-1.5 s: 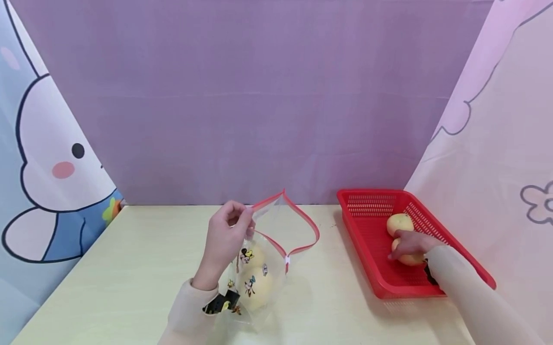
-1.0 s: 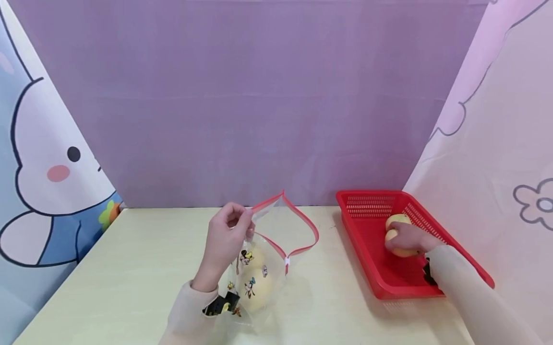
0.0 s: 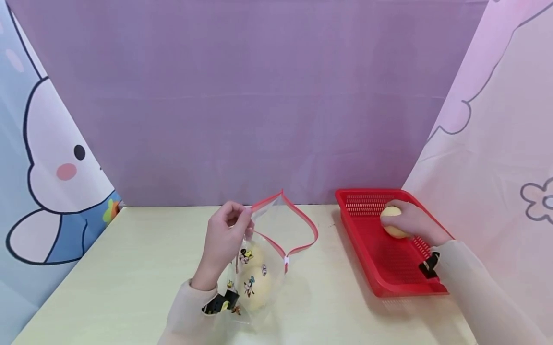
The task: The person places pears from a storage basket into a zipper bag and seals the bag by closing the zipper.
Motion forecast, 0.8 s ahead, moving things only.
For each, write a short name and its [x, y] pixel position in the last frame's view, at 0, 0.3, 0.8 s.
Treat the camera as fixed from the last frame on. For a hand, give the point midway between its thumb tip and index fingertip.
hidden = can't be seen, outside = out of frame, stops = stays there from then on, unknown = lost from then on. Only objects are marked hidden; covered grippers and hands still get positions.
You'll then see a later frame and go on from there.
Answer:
round yellow pear: [395, 221] [392, 218] [387, 212]
right hand: [382, 218] [377, 214] [373, 207]

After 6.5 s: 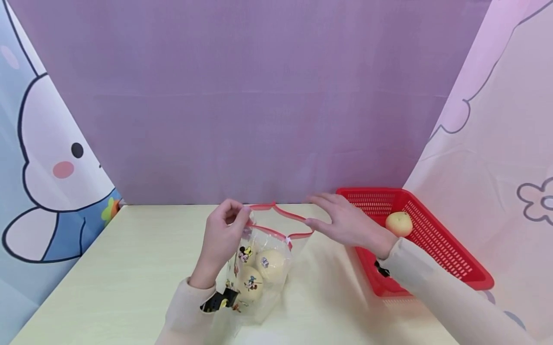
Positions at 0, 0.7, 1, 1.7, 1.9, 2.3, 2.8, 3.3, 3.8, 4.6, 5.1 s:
round yellow pear: [398, 224] [398, 224] [398, 224] [398, 224] [398, 224] [398, 224] [398, 224] [398, 224] [398, 224] [391, 235] [393, 229]

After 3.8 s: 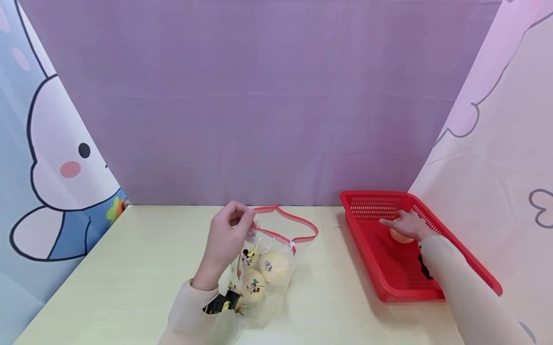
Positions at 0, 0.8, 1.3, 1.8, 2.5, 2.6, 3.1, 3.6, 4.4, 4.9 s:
round yellow pear: [403, 231] [397, 240] [398, 234] [395, 226] [386, 222] [383, 221] [376, 221] [363, 218] [343, 206] [324, 204]
right hand: [387, 219] [382, 237] [382, 231] [380, 223] [371, 221] [370, 220] [361, 219] [350, 217] [331, 203] [313, 200]

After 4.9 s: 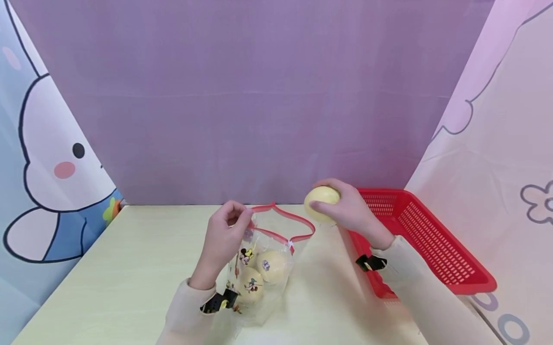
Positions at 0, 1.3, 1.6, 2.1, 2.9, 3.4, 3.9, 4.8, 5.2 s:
clear Mickey zipper bag with red seal: [264, 263] [263, 264] [263, 264] [261, 263] [261, 263] [261, 263] [263, 259] [266, 259] [272, 253]
round yellow pear: [322, 204] [288, 222] [280, 232] [268, 277] [268, 275] [269, 274] [271, 271] [274, 271] [293, 271]
left hand: [250, 214] [250, 214] [249, 214] [249, 214] [249, 213] [249, 214] [244, 211] [230, 202] [223, 203]
right hand: [311, 198] [275, 215] [272, 216] [282, 223] [286, 250] [288, 246] [294, 233] [299, 230] [314, 217]

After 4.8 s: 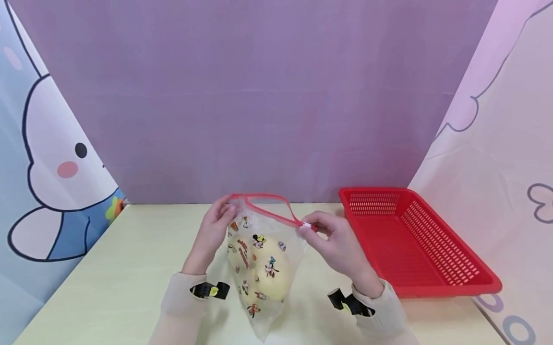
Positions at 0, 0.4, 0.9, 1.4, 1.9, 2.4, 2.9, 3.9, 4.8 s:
clear Mickey zipper bag with red seal: [265, 259] [271, 252] [277, 242] stops
round yellow pear: [273, 270] [292, 271] hidden hidden hidden hidden hidden hidden hidden
left hand: [230, 201] [222, 202] [217, 201] [219, 204] [218, 202] [227, 188] [305, 192] [334, 206] [326, 205]
right hand: [298, 230] [313, 216] [335, 202] stops

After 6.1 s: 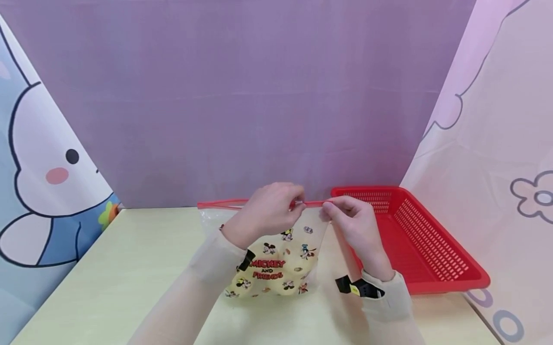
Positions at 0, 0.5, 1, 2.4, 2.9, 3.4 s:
left hand: [301, 208] [292, 208] [288, 209] [274, 208] [270, 208] [263, 207]

